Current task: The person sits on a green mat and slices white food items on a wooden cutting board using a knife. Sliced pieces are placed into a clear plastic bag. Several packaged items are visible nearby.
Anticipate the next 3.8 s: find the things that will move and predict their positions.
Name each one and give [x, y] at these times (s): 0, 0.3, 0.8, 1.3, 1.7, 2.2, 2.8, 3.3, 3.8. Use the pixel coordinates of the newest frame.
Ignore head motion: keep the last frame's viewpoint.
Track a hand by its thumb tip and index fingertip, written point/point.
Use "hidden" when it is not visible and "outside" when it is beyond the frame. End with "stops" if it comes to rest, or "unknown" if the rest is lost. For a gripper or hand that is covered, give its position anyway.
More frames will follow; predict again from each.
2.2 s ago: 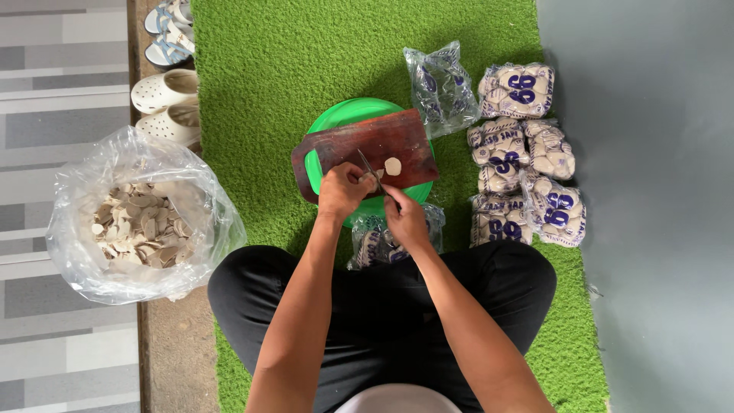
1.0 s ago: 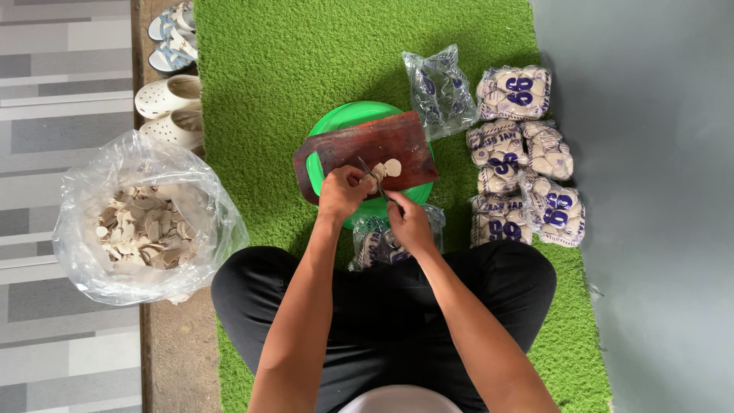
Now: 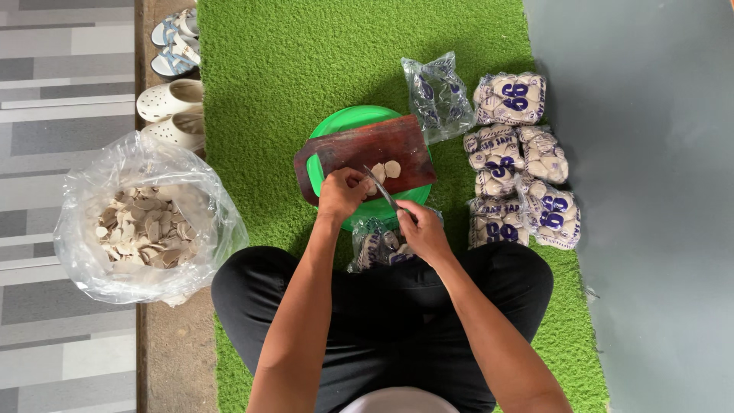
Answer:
kitchen knife: [385, 193] [375, 183] [386, 195] [366, 170] [381, 191] [379, 189] [380, 191] [381, 191] [383, 199]
right hand: [399, 213]/[395, 205] [388, 205]/[384, 196] [400, 217]/[396, 208] [379, 188]/[380, 179] [396, 212]/[390, 204] [389, 206]/[385, 198] [389, 207]/[385, 201] [392, 208]/[386, 203] [398, 218]/[393, 214]

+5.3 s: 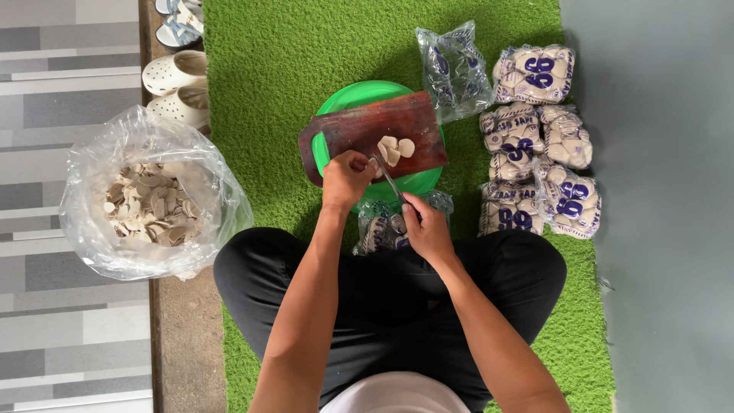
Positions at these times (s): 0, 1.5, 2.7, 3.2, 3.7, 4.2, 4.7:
kitchen knife: [392, 184] [373, 159] [386, 178] [369, 153] [381, 175] [381, 174] [368, 158]
right hand: [403, 205]/[402, 194] [382, 177]/[382, 166] [401, 197]/[399, 187] [382, 173]/[382, 162] [395, 194]/[393, 186] [395, 192]/[394, 181] [382, 180]/[383, 170]

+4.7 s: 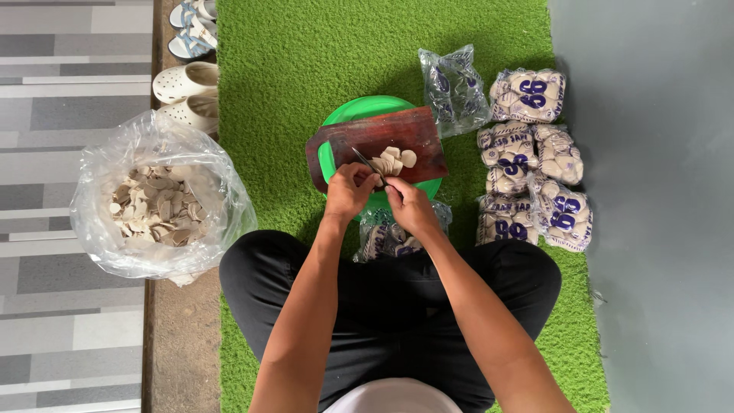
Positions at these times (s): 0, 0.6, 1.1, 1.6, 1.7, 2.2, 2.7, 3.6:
kitchen knife: [374, 168] [392, 179] [405, 158] [392, 187] [393, 187] [384, 179] [397, 188] [389, 187]
right hand: [387, 189]/[387, 180] [407, 199]/[406, 191] [403, 183]/[401, 182] [405, 210]/[412, 210] [405, 209]/[413, 210] [394, 195]/[404, 200] [413, 216]/[422, 215] [395, 204]/[406, 205]

